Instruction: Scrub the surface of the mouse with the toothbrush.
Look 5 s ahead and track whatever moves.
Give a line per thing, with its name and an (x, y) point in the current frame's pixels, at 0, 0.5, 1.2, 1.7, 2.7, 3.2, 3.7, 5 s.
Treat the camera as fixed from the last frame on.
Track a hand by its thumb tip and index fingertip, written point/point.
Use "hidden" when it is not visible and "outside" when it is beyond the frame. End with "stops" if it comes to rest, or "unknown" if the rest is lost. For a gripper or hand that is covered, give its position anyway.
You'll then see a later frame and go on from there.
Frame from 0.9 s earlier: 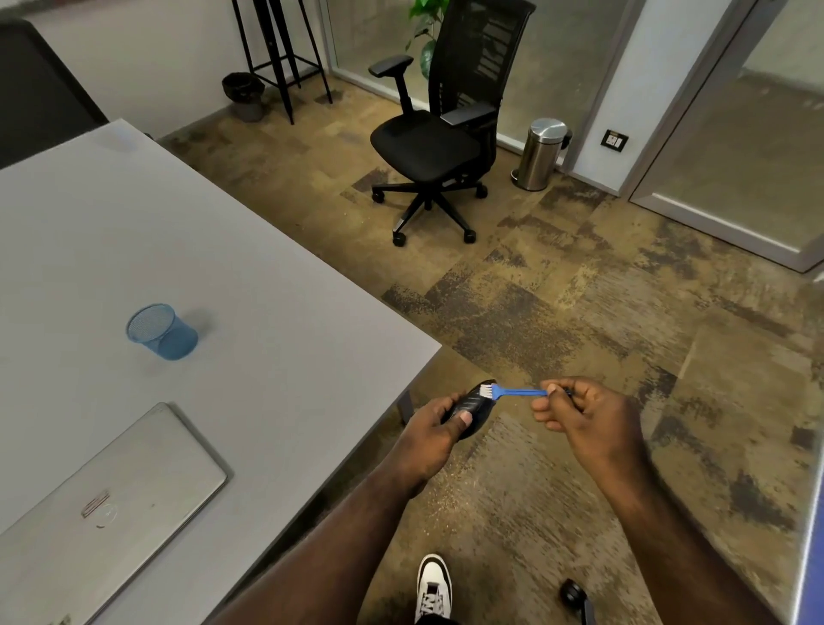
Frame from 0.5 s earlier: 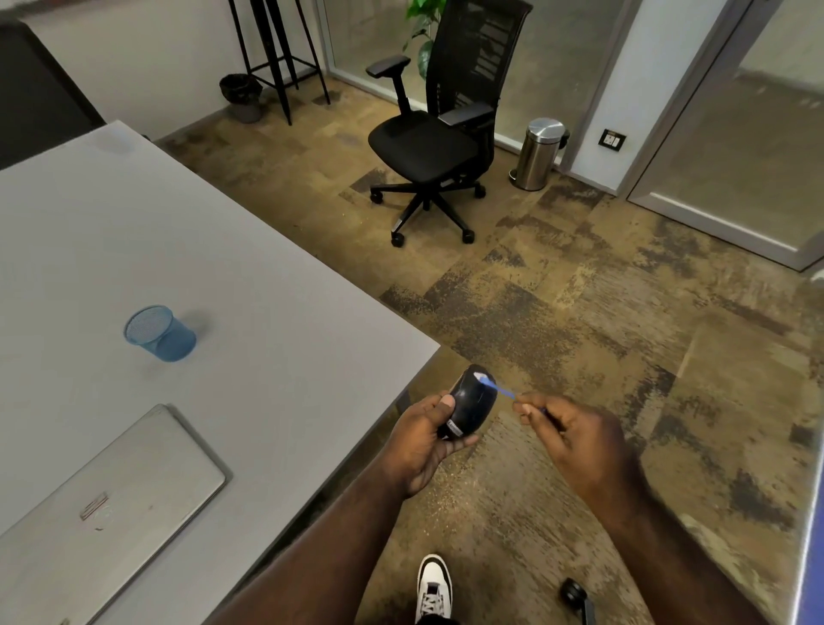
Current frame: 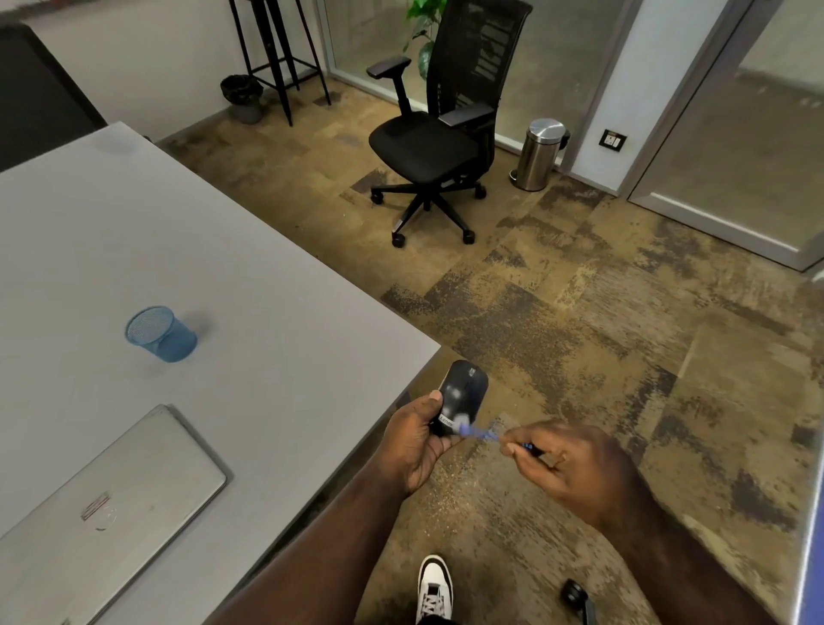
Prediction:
black computer mouse: (460, 397) (462, 403) (461, 401) (464, 403) (447, 391) (451, 389) (458, 392) (395, 379)
small blue toothbrush: (492, 437) (536, 373) (547, 374) (513, 368) (493, 405) (507, 405) (513, 375) (456, 396)
left hand: (441, 396)/(457, 397) (435, 402)/(458, 402) (434, 403)/(454, 397) (438, 408)/(457, 398) (430, 398)/(445, 391) (438, 395)/(449, 386) (445, 404)/(456, 387) (380, 396)/(391, 378)
right hand: (513, 448)/(504, 436) (573, 380)/(560, 371) (573, 375)/(563, 370) (547, 377)/(532, 364) (530, 418)/(516, 406) (542, 419)/(533, 403) (546, 398)/(537, 381) (486, 383)/(472, 382)

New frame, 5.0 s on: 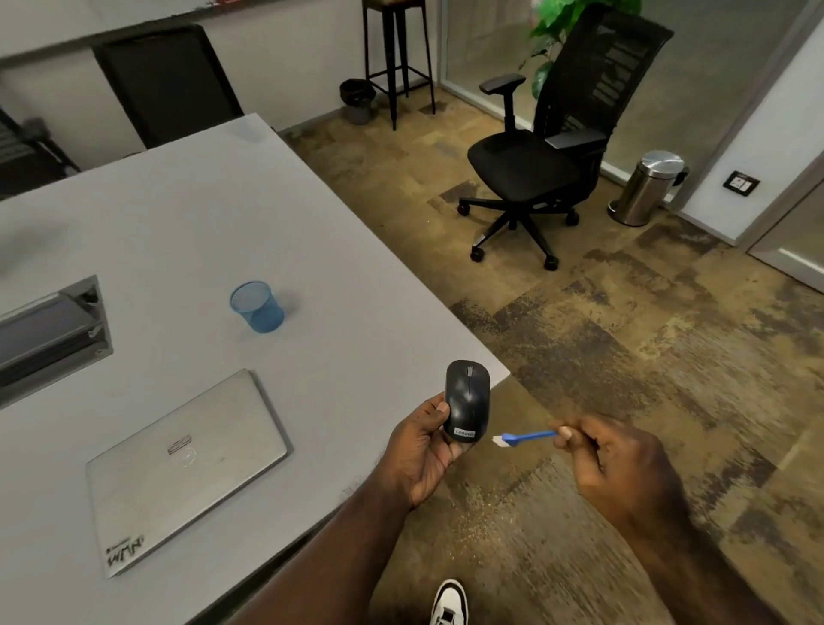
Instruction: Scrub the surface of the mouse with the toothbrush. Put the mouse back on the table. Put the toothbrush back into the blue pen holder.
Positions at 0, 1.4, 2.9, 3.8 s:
black computer mouse: (467, 399) (320, 372) (331, 379) (331, 379)
small blue toothbrush: (533, 436) (322, 350) (317, 325) (246, 306)
left hand: (453, 414)/(466, 399) (303, 376)/(300, 366) (258, 375)/(252, 362) (209, 401)/(194, 399)
right hand: (569, 430)/(555, 425) (335, 362)/(326, 362) (333, 328)/(332, 326) (259, 300)/(259, 300)

